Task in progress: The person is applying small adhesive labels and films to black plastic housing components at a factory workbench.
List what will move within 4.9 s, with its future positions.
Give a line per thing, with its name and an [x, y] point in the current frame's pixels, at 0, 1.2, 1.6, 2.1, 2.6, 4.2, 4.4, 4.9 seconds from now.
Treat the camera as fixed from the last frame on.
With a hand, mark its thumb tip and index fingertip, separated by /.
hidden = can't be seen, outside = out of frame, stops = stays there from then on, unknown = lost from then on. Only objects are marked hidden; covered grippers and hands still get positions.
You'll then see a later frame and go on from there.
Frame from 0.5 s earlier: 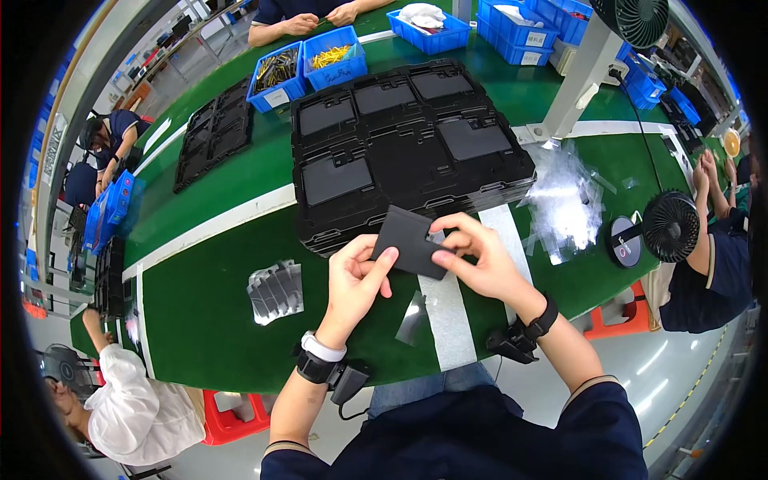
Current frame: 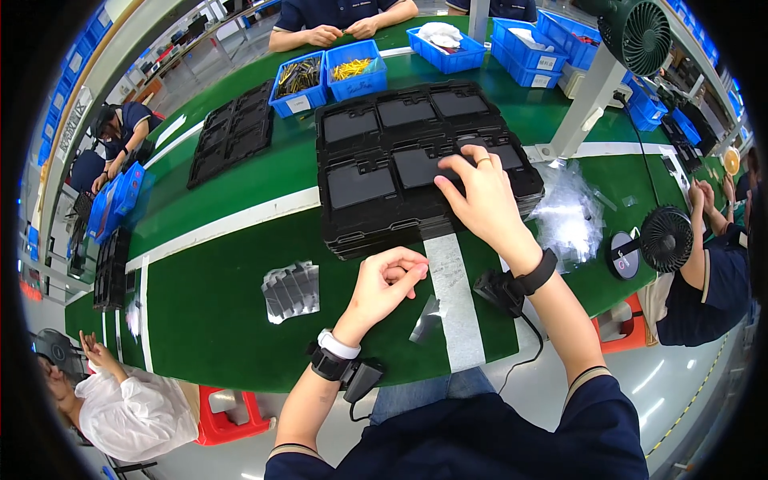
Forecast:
black plastic housing plate: [360, 184] [360, 184] [360, 184] [360, 184] [361, 183] [422, 264] [423, 264] [432, 261]
small black adhesive label strip: [426, 319] [442, 306] [442, 294] [444, 295] [443, 295] [442, 305] stops
clear backing film strip: [424, 322] [443, 307] [445, 297] [559, 233] hidden hidden hidden hidden
left hand: [422, 269]/[425, 264] [435, 293]/[436, 278] [438, 299]/[439, 296] [433, 294]/[432, 280] [433, 296]/[424, 285] [413, 263]/[411, 255] [413, 261]/[412, 254] [420, 264]/[418, 255]
right hand: [443, 181]/[448, 164] [444, 320]/[444, 295] [453, 302]/[452, 287] [553, 238]/[558, 221] [383, 200]/[392, 171] [440, 259]/[442, 250] [440, 257]/[440, 249] [445, 264]/[439, 231]

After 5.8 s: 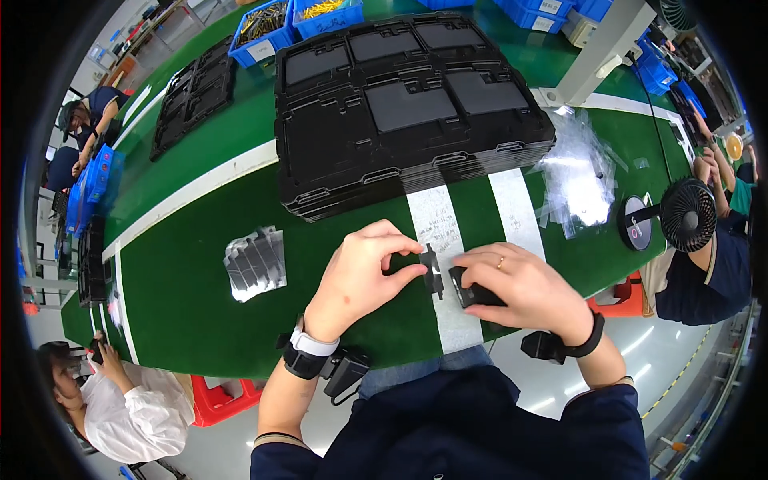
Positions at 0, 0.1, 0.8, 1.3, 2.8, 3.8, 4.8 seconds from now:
black plastic housing plate: [482, 288] [482, 287] [475, 290] [475, 290] [395, 236] [407, 239] [406, 237]
small black adhesive label strip: [432, 271] [431, 273] [443, 283] [443, 283] [406, 216] [421, 214] [431, 213]
left hand: [417, 267]/[418, 249] [418, 272]/[418, 252] [426, 287]/[424, 265] [427, 288]/[423, 266] [392, 232]/[386, 215] [397, 230]/[391, 224] [407, 235]/[403, 227]
right hand: [478, 310]/[477, 279] [480, 319]/[472, 279] [480, 337]/[460, 292] [481, 335]/[460, 290] [440, 214]/[436, 211] [422, 242]/[419, 230] [422, 242]/[424, 237]

